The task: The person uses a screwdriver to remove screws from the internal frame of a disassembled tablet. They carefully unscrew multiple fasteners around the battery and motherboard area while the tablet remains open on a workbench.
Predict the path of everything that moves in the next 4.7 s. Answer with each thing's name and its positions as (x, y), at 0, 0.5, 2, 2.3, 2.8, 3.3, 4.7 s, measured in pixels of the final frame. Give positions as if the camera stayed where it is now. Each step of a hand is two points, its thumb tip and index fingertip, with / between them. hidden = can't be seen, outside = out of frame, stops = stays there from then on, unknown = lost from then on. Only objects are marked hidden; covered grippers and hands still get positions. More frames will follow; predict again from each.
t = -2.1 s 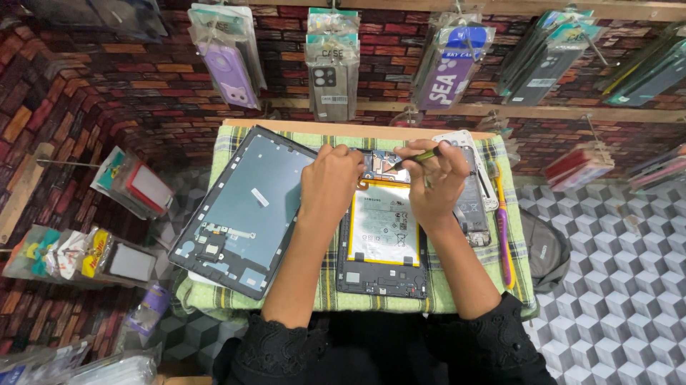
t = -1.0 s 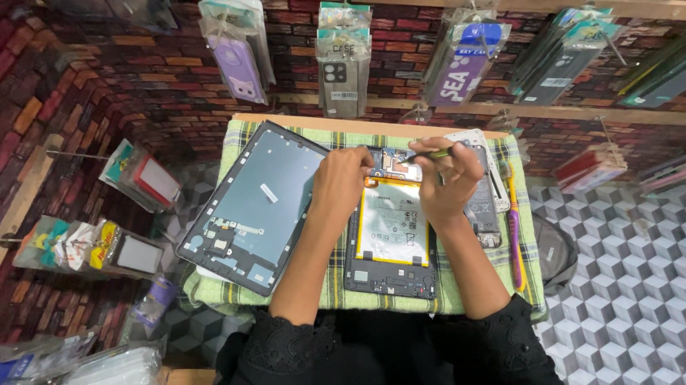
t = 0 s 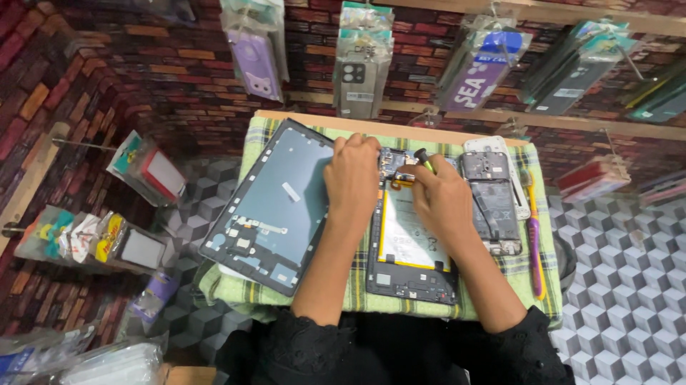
green and black screwdriver: (428, 165) (427, 167) (417, 168) (417, 167) (412, 171) (410, 179) (403, 182)
left hand: (371, 155)/(375, 150) (376, 163)/(383, 156) (373, 163)/(379, 155) (373, 161)/(379, 155) (373, 167)/(378, 159) (387, 163)/(385, 160) (368, 172)/(372, 169)
right hand: (419, 179)/(401, 168) (420, 181)/(400, 171) (413, 181)/(394, 172) (413, 181)/(394, 172) (410, 186)/(392, 176) (412, 191)/(391, 179) (405, 196)/(387, 186)

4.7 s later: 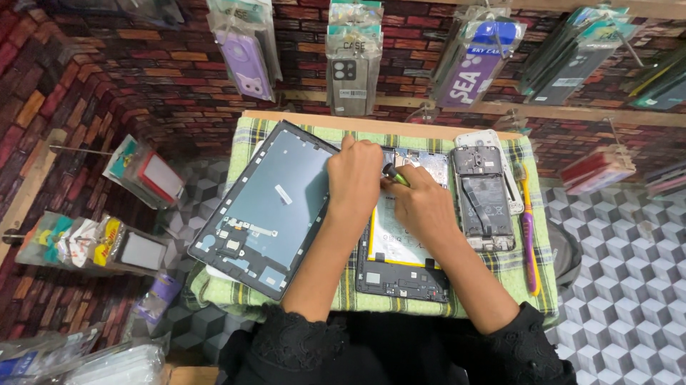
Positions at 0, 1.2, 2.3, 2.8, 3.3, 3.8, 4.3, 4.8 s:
green and black screwdriver: (400, 179) (436, 160) (429, 162) (405, 169) (403, 171) (393, 178) (434, 162) (426, 162)
right hand: (402, 192)/(384, 183) (426, 169)/(411, 157) (418, 172)/(403, 160) (399, 181)/(384, 171) (400, 181)/(381, 171) (401, 189)/(380, 180) (432, 175)/(411, 164) (422, 176)/(402, 166)

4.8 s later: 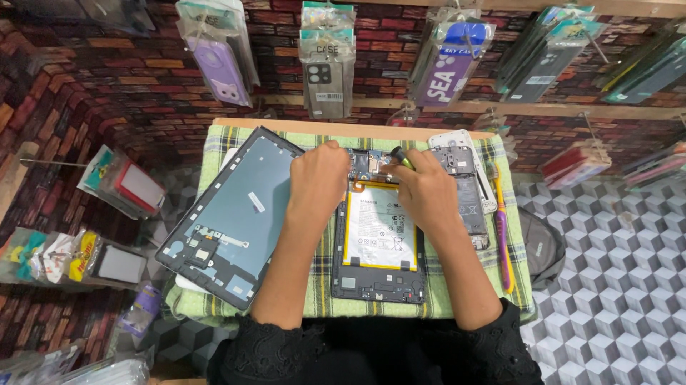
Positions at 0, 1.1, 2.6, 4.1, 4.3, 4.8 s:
green and black screwdriver: (406, 163) (378, 174) (385, 168) (395, 160) (393, 161) (389, 161)
left hand: (341, 163)/(339, 166) (350, 175)/(350, 171) (348, 144)/(345, 144) (339, 169)/(344, 167) stops
right hand: (403, 177)/(384, 168) (383, 191)/(359, 176) (385, 181)/(363, 167) (389, 172)/(372, 153) (386, 172)/(370, 153) (383, 174)/(367, 157)

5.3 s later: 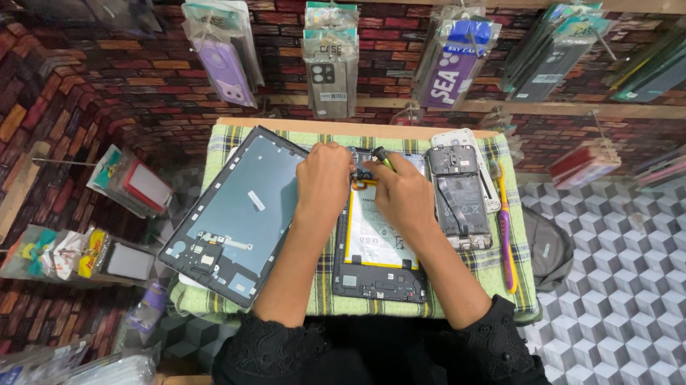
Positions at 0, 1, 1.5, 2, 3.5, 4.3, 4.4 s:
green and black screwdriver: (387, 164) (389, 162) (399, 158) (402, 157) (390, 166) stops
left hand: (351, 164)/(344, 167) (339, 175)/(343, 173) (342, 177)/(348, 173) (355, 165)/(345, 172) (354, 143)/(346, 146) (358, 156)/(355, 153) (363, 170)/(364, 158)
right hand: (382, 176)/(367, 164) (383, 174)/(367, 161) (392, 169)/(376, 155) (395, 168)/(379, 152) (391, 180)/(371, 166) (390, 181)/(369, 173) (388, 181)/(371, 174)

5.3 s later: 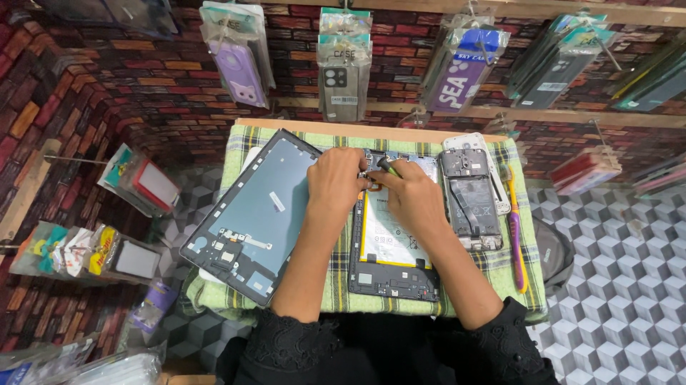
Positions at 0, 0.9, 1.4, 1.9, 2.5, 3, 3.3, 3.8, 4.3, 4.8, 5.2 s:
green and black screwdriver: (392, 171) (405, 164) (399, 165) (401, 165) (400, 166) (396, 166) (398, 167) (389, 172) (376, 182) (379, 181) (398, 172)
left hand: (366, 184)/(360, 168) (371, 174)/(364, 169) (360, 175)/(362, 170) (362, 184)/(361, 178) (356, 186)/(355, 185) (360, 184)/(353, 175) (360, 177)/(363, 170) (352, 177)/(359, 171) (350, 156)/(355, 152) stops
right hand: (391, 186)/(372, 174) (401, 176)/(384, 164) (396, 177)/(380, 166) (396, 176)/(381, 165) (395, 177)/(380, 166) (392, 179)/(378, 170) (394, 180)/(379, 169) (386, 183)/(370, 175) (374, 194)/(381, 194) (376, 192)/(373, 187) (394, 184)/(374, 168)

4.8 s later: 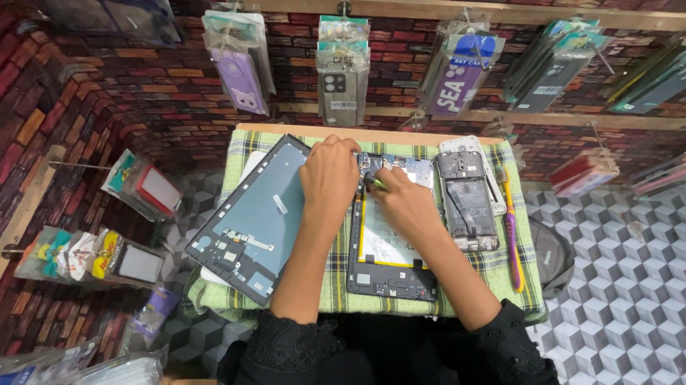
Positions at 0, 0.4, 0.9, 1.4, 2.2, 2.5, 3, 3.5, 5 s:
green and black screwdriver: (378, 184) (397, 176) (425, 154) (441, 150) (561, 162) (545, 154) (508, 146) (508, 145) (434, 163)
black motherboard cover bracket: (237, 249) (237, 249) (237, 249) (237, 249) (237, 249) (237, 249) (234, 246) (228, 242) (391, 163)
left hand: (349, 155)/(354, 152) (352, 156)/(356, 151) (371, 162)/(364, 154) (335, 152)/(331, 151) (297, 223)/(296, 210) (257, 200)/(252, 186) (247, 256)/(228, 210) (246, 244)/(221, 222) (385, 160)/(390, 141)
right hand: (375, 195)/(372, 190) (393, 188)/(374, 172) (422, 179)/(403, 142) (430, 156)/(451, 124) (578, 157)/(623, 176) (557, 149)/(605, 163) (510, 138)/(571, 135) (508, 138)/(570, 134) (415, 164)/(426, 141)

